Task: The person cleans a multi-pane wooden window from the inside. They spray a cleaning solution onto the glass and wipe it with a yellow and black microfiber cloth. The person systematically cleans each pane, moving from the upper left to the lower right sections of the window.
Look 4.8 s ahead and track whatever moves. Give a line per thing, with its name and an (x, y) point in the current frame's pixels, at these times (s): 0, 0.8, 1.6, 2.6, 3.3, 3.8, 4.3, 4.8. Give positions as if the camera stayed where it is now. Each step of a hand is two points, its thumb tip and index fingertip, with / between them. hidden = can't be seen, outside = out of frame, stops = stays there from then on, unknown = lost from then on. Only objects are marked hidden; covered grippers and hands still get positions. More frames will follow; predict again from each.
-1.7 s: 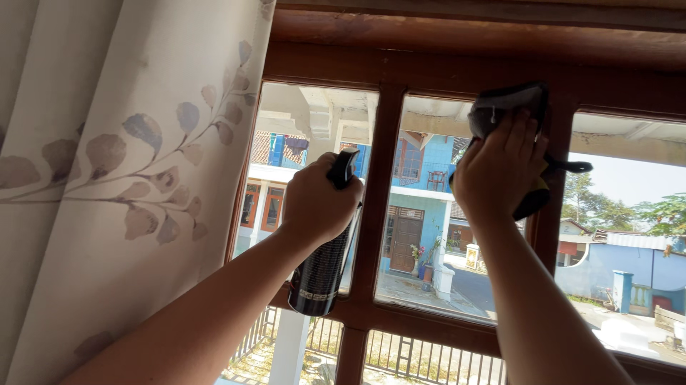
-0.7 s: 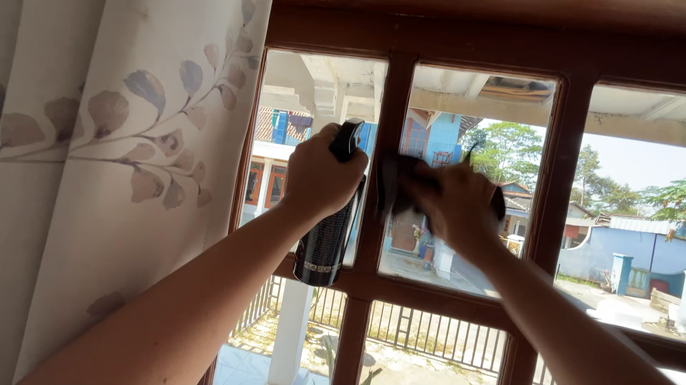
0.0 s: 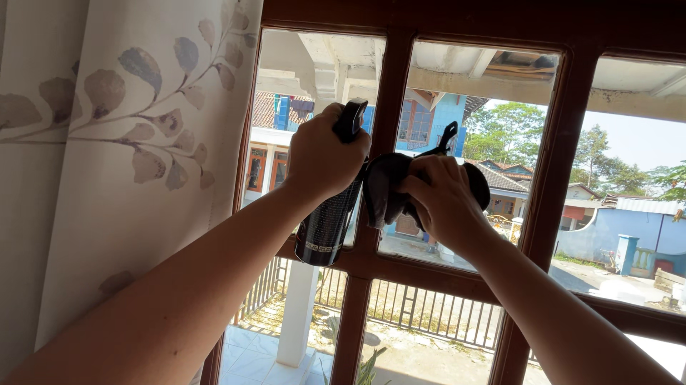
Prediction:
black spray bottle: (330, 199) (331, 194) (329, 197) (322, 198) (315, 200) stops
yellow and black microfiber cloth: (420, 188) (458, 237) (418, 240) (437, 221) (488, 105) (480, 128) (431, 225) (405, 209)
left hand: (362, 134)/(353, 133) (361, 132)/(353, 131) (356, 131)/(349, 129) (354, 134)/(345, 132) (347, 134)/(340, 135) (343, 131)/(337, 129) stops
right hand: (410, 202)/(403, 191) (450, 249)/(437, 240) (423, 252)/(408, 235) (430, 230)/(420, 211) (478, 125)/(483, 94) (461, 139)/(478, 112) (414, 239)/(418, 210) (394, 220)/(397, 193)

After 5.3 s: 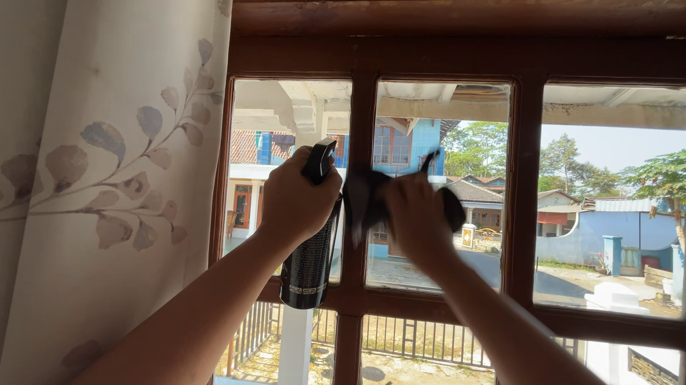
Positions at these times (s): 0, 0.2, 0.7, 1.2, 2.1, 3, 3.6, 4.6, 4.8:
yellow and black microfiber cloth: (399, 201) (389, 265) (403, 100) (474, 93) (473, 100) (462, 200) (476, 173) (427, 205) (419, 119)
right hand: (389, 221)/(386, 192) (387, 282)/(376, 260) (390, 113)/(391, 86) (452, 108)/(466, 80) (458, 117)/(476, 91) (444, 193)/(462, 180) (457, 174)/(479, 157) (410, 215)/(412, 190) (413, 142)/(410, 113)

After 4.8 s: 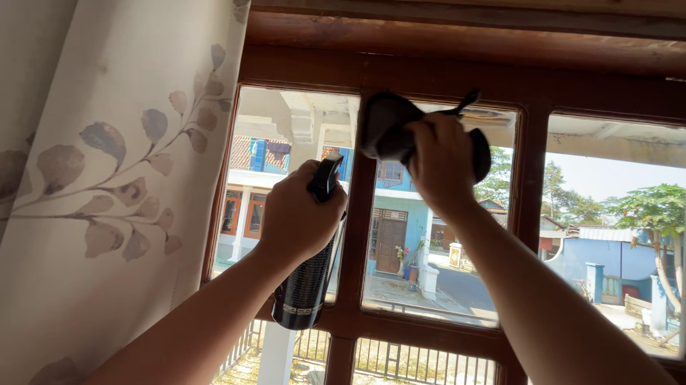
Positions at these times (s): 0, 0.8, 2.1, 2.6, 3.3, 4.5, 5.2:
black spray bottle: (310, 257) (311, 258) (312, 260) (308, 256) (303, 255) (298, 254) (293, 243)
yellow and black microfiber cloth: (418, 137) (448, 144) (412, 119) (402, 233) (437, 118) (422, 127) (364, 259)
left hand: (338, 187)/(330, 187) (342, 188)/(332, 187) (344, 187)/(336, 188) (337, 188)/(327, 188) (332, 187)/(324, 187) (324, 187)/(315, 185) (320, 174)/(308, 171)
right hand: (410, 159)/(409, 131) (449, 156)/(448, 129) (410, 149)/(396, 113) (393, 257)/(379, 224) (430, 141)/(427, 106) (406, 151)/(411, 114) (354, 291)/(351, 242)

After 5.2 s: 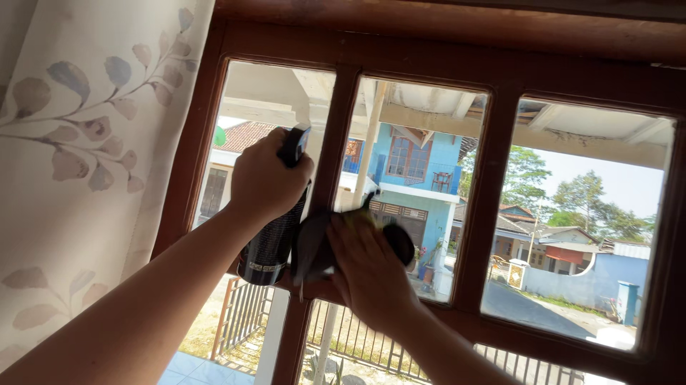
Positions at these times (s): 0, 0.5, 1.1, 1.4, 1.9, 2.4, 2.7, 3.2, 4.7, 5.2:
black spray bottle: (275, 219) (282, 220) (278, 217) (284, 216) (475, 264) (502, 260) (448, 251) (466, 243) (463, 254) (467, 255)
yellow and black microfiber cloth: (345, 242) (440, 105) (408, 260) (382, 292) (614, 335) (593, 321) (578, 212) (614, 259) (652, 161) (676, 155)
left hand: (306, 156)/(296, 152) (313, 161)/(302, 161) (305, 158)/(299, 156) (312, 149)/(305, 149) (527, 190)/(507, 195) (546, 183)/(531, 191) (494, 174)/(477, 177) (500, 170)/(488, 174) (496, 184)/(478, 187) (509, 185)/(493, 186)
right hand: (333, 272)/(333, 224) (413, 133)/(433, 91) (381, 287)/(392, 248) (393, 307)/(375, 282) (603, 362)/(625, 337) (585, 347)/(593, 310) (564, 228)/(574, 193) (571, 279)/(599, 237) (587, 183)/(634, 144) (605, 169)/(657, 132)

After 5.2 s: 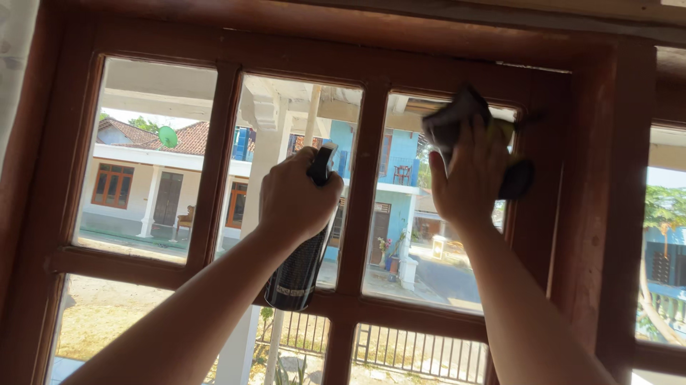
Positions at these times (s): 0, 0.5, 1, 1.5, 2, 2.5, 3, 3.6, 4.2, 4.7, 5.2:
yellow and black microfiber cloth: (477, 141) (418, 150) (401, 240) (419, 117) (455, 132) (508, 139) (483, 261) (484, 237) (478, 236) (424, 142) (471, 138)
right hand: (430, 155)/(466, 122) (388, 172)/(404, 132) (361, 272)/(385, 223) (382, 138)/(405, 100) (414, 160)/(429, 152) (451, 143)/(505, 117) (425, 267)/(469, 243) (424, 238)/(477, 208) (418, 244)/(467, 215) (382, 156)/(415, 126) (424, 145)/(458, 125)

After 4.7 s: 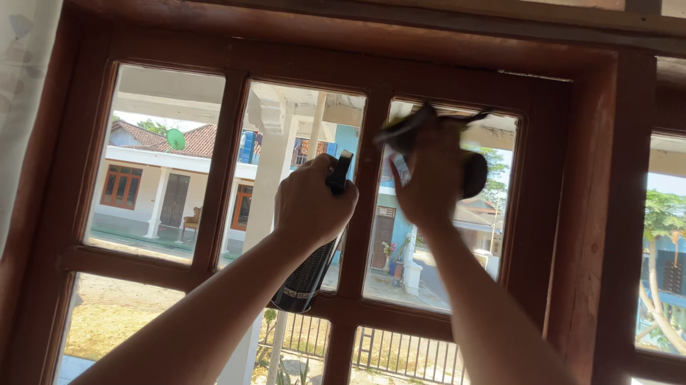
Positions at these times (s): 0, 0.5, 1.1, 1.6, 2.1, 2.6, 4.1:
yellow and black microfiber cloth: (431, 150) (478, 147) (484, 149) (410, 198) (430, 161) (429, 195) (464, 273)
right hand: (390, 163)/(422, 134) (431, 153)/(465, 134) (442, 149)/(471, 123) (379, 225)/(396, 180) (386, 185)/(417, 142) (384, 218)/(418, 173) (449, 288)/(444, 265)

